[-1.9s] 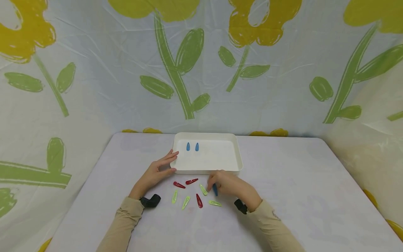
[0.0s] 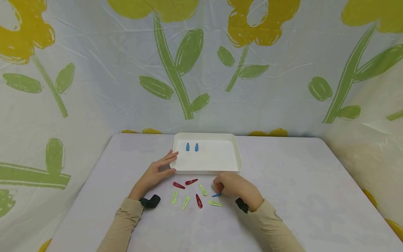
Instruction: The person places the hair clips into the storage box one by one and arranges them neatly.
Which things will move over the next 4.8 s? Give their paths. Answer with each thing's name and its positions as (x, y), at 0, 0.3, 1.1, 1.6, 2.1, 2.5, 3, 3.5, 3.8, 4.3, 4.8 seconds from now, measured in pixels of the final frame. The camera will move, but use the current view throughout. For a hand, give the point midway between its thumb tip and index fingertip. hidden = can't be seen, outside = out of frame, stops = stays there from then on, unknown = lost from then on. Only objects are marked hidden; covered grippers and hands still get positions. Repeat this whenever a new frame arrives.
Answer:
blue hair clip: (217, 195) (215, 195) (213, 192) (210, 186) (208, 182) (208, 176) (209, 168) (208, 158) (209, 151) (209, 142) (208, 135)
right hand: (223, 193) (222, 194) (219, 193) (213, 189) (212, 186) (213, 181) (213, 173) (212, 164) (211, 157) (211, 147) (209, 138)

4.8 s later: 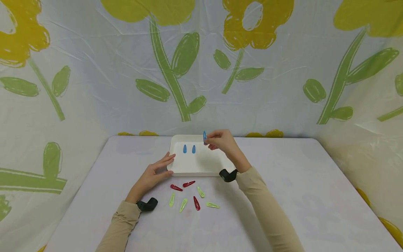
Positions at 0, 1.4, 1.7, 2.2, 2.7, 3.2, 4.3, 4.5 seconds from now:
blue hair clip: (205, 137) (202, 138) (203, 141) (202, 146) stops
right hand: (206, 140) (203, 140) (203, 143) (203, 148) (203, 149) stops

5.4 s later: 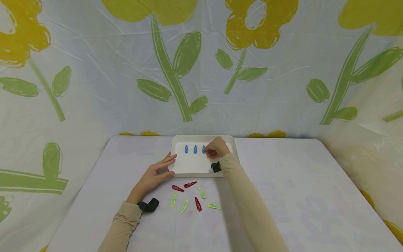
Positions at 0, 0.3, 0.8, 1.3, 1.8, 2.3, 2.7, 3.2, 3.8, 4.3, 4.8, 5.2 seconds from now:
right hand: (206, 151) (207, 149) (208, 146) (211, 147) (212, 156) (211, 174) (213, 188) (214, 203) (214, 206) (214, 207) (215, 209) (214, 205)

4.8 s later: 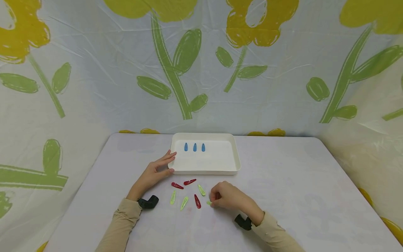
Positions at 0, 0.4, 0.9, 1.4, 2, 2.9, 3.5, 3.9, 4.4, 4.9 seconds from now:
light green hair clip: (210, 203) (211, 200) (211, 197) (212, 194) (215, 188) (215, 179) (218, 174) (219, 169) (219, 161) (219, 154)
right hand: (214, 207) (214, 202) (214, 198) (215, 197) (215, 194) (213, 181) (216, 175) (219, 170) (219, 162) (219, 153)

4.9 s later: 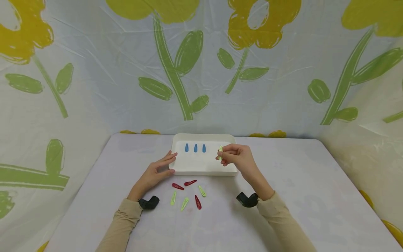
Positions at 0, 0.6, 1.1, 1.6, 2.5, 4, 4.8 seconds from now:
light green hair clip: (220, 155) (219, 143) (217, 140) (215, 139) (212, 138) (212, 147) (212, 148)
right hand: (220, 154) (218, 143) (216, 140) (213, 139) (213, 138) (214, 148) (214, 150)

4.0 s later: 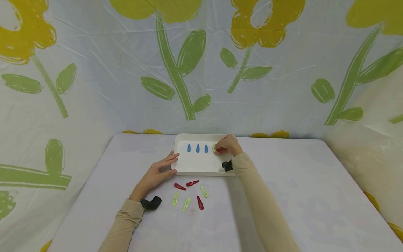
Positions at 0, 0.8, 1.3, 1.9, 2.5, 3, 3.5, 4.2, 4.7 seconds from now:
right hand: (216, 149) (216, 150) (217, 150) (218, 147) (216, 144) (210, 152) (203, 172) (203, 190) (204, 193)

